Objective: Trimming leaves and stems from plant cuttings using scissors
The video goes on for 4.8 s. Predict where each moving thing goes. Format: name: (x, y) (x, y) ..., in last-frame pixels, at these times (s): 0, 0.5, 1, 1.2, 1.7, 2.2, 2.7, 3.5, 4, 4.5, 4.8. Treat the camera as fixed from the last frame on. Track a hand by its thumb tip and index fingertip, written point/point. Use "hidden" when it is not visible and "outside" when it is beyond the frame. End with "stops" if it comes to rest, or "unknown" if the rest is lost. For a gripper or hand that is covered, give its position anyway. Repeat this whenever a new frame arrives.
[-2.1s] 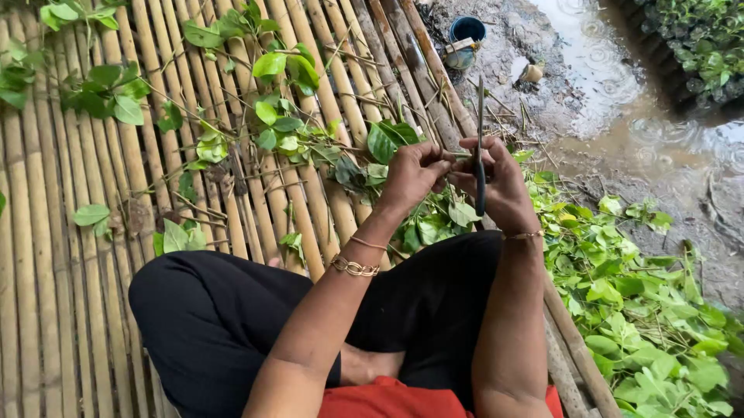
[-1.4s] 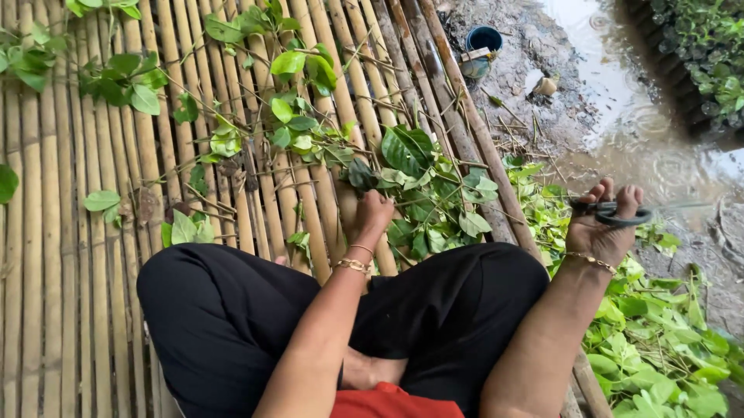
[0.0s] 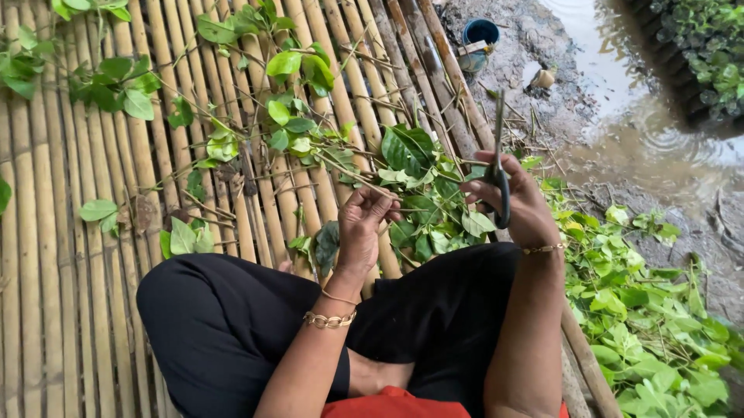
black-handled scissors: (498, 172) (445, 185) (428, 205) (430, 207) (424, 206) (468, 178) (663, 242) (567, 178) (564, 180) (526, 177) (449, 205)
short bare stem: (363, 182) (378, 194) (345, 192) (351, 191) (351, 200) (415, 182) hidden hidden hidden hidden hidden
sprig with pale green leaves: hidden hidden hidden hidden hidden hidden hidden hidden (232, 151) (297, 79) (291, 135)
left hand: (390, 196)/(387, 194) (407, 201)/(405, 194) (362, 181)/(363, 173) (368, 183)/(370, 175) (378, 185)/(383, 180) (439, 185)/(439, 184) (279, 174)/(263, 165) (355, 213)/(355, 223) (255, 168)/(257, 158) (349, 134)/(344, 130) (370, 126)/(364, 125)
right hand: (472, 186)/(479, 157) (422, 204)/(425, 164) (433, 225)/(407, 210) (435, 227)/(408, 212) (423, 229)/(405, 210) (431, 203)/(441, 169) (658, 217)/(696, 228) (538, 184)/(564, 161) (539, 187)/(561, 164) (509, 182)/(511, 157) (451, 222)/(429, 205)

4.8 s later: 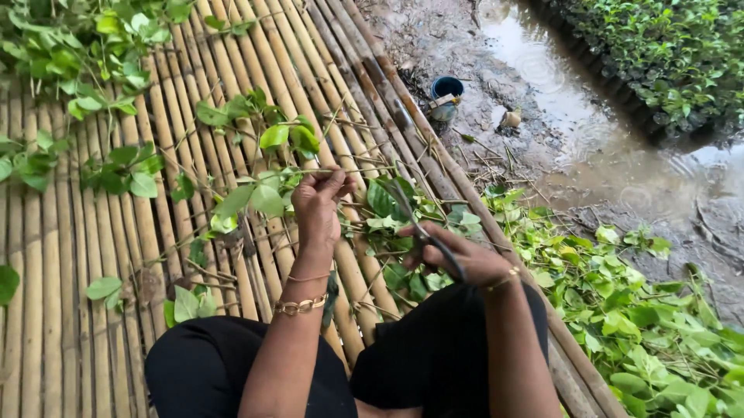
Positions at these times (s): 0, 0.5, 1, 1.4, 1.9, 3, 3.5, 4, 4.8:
black-handled scissors: (421, 232) (416, 227) (414, 219) (445, 204) (438, 195) (412, 223) (413, 237) (420, 228) (371, 249)
sprig with pale green leaves: (270, 189) (305, 205) (308, 198) (275, 178) (252, 164) hidden hidden hidden hidden
long leafy vine cutting: (248, 106) (248, 106) (248, 106) (248, 106) (248, 106) (322, 178) (269, 183) (255, 193) (263, 213)
left hand: (341, 171)/(335, 171) (372, 177)/(367, 174) (387, 185)/(381, 182) (334, 196)/(341, 195) (255, 197)/(257, 195) (286, 245)/(298, 241) (298, 194)/(310, 196) (295, 201)/(313, 197) (318, 208)/(308, 184)
right hand: (424, 249)/(404, 235) (420, 233)/(400, 232) (417, 225)/(398, 223) (438, 205)/(427, 200) (429, 202)/(422, 193) (394, 239)/(397, 208) (402, 256)/(398, 226) (396, 235)/(403, 201) (369, 255)/(362, 267)

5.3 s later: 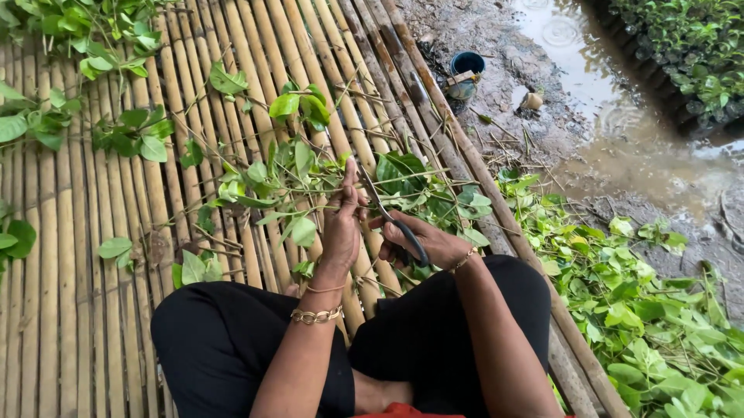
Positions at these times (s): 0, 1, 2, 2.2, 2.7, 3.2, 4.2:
black-handled scissors: (389, 218) (523, 162) (422, 213) (421, 209) (435, 195) (422, 185) (653, 251)
long leafy vine cutting: (291, 180) (320, 183) (259, 182) (260, 181) (287, 174) (396, 163) (682, 223)
left hand: (354, 188)/(349, 166) (354, 194)/(363, 203) (303, 182)/(312, 184) (306, 184)/(315, 186) (348, 189)/(345, 197) (404, 176)/(417, 189) (283, 197)/(274, 181)
right hand: (385, 224)/(383, 241) (506, 156)/(509, 151) (418, 223)/(407, 221) (418, 213)/(407, 217) (414, 205)/(422, 168) (403, 196)/(408, 170) (660, 232)/(665, 239)

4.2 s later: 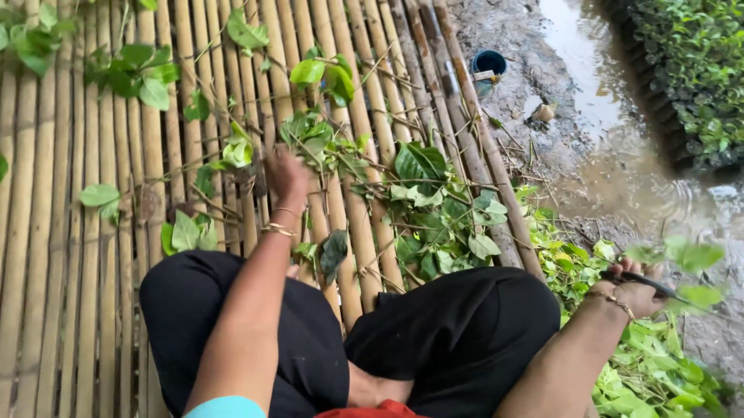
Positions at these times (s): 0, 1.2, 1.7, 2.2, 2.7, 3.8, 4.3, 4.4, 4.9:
black-handled scissors: (653, 286) (631, 221) (621, 221) (535, 221) (542, 219) (547, 262) (537, 240) (535, 236) (525, 211)
dark wilted leaf: (334, 253) (346, 240) (371, 153) (372, 188) (372, 188) (372, 188) hidden hidden hidden
branching stem with broad green leaves: (137, 73) (137, 73) (137, 73) (137, 73) (137, 73) (137, 73) (76, 51) (80, 49) (211, 70)
small sprig with oval pale leaf: (100, 197) (100, 197) (100, 197) (100, 197) (307, 174) (331, 184) stops
left hand: (290, 166)/(283, 146) (338, 240)/(328, 207) (387, 160)/(378, 145) (203, 189)/(174, 167) (373, 172)/(384, 172) (264, 83)/(259, 84) (97, 53)/(78, 39) (112, 51)/(81, 39) (256, 127)/(246, 125)
right hand: (664, 269)/(667, 276) (649, 193)/(661, 187) (587, 218)/(615, 203) (519, 229)/(528, 202) (526, 224)/(536, 197) (553, 241)/(538, 233) unknown

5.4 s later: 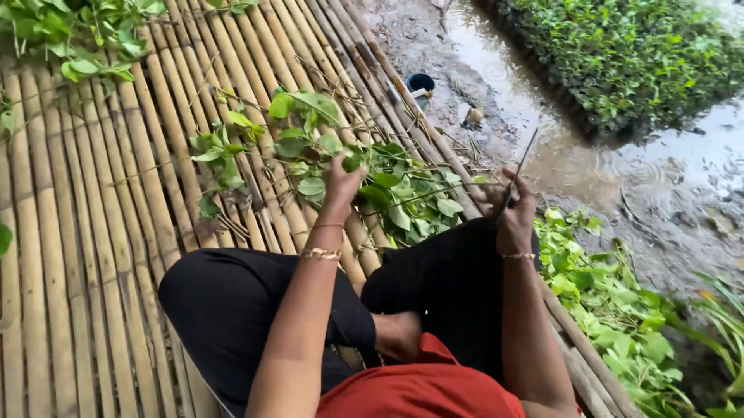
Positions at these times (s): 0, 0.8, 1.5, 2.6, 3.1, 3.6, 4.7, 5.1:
black-handled scissors: (511, 186) (585, 184) (668, 233) (520, 203) (528, 190) (536, 179) (616, 177) (616, 190)
branching stem with broad green leaves: (370, 174) (436, 171) (437, 155) (483, 103) (571, 119) (573, 117) (608, 126) (638, 116)
left hand: (368, 166)/(347, 152) (431, 155)/(436, 155) (431, 128)/(438, 122) (393, 108)/(403, 80) (485, 120)/(492, 123) (496, 140)/(504, 142) (483, 163)/(490, 164) (524, 150)/(531, 153)
right hand: (488, 193)/(507, 172) (555, 192)/(578, 163) (681, 211)/(679, 203) (505, 193)/(511, 182) (521, 194)/(512, 181) (524, 172)/(519, 164) (614, 161)/(607, 162) (611, 169)/(610, 166)

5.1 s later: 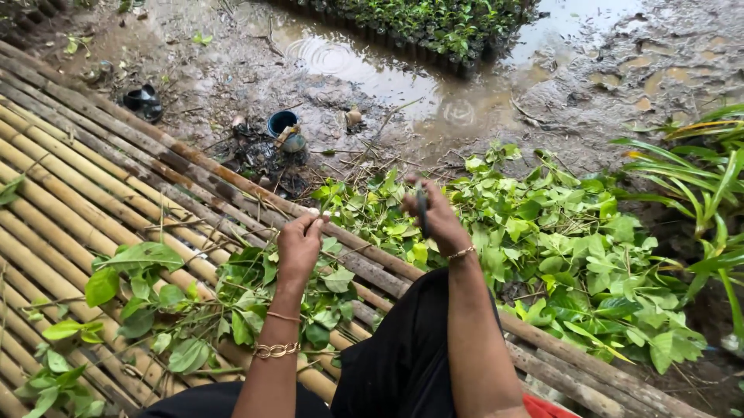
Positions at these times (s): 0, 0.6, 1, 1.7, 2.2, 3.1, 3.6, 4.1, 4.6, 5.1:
black-handled scissors: (421, 203) (404, 213) (416, 199) (408, 200) (394, 222) (387, 219) (390, 206) (375, 212) (350, 235) (368, 223)
branching stem with broad green leaves: (366, 157) (381, 168) (326, 215) (278, 200) (306, 191) (334, 201) (312, 222) (277, 211) (254, 221) (249, 225)
left hand: (319, 223)/(329, 218) (330, 218)/(341, 215) (327, 219)/(334, 214) (281, 198)/(279, 198) (306, 204)/(311, 198) (322, 221)/(325, 215) (308, 211)/(314, 204) (266, 210)/(262, 209) (240, 222)/(237, 222) (260, 215)/(258, 217)
right hand: (400, 193)/(404, 181) (383, 214)/(383, 202) (398, 199)/(397, 192) (392, 201)/(387, 191) (378, 228)/(371, 209) (373, 231)/(366, 208) (373, 212)/(369, 199) (370, 222)/(358, 214) (354, 241)/(339, 242) (353, 228)/(349, 213)

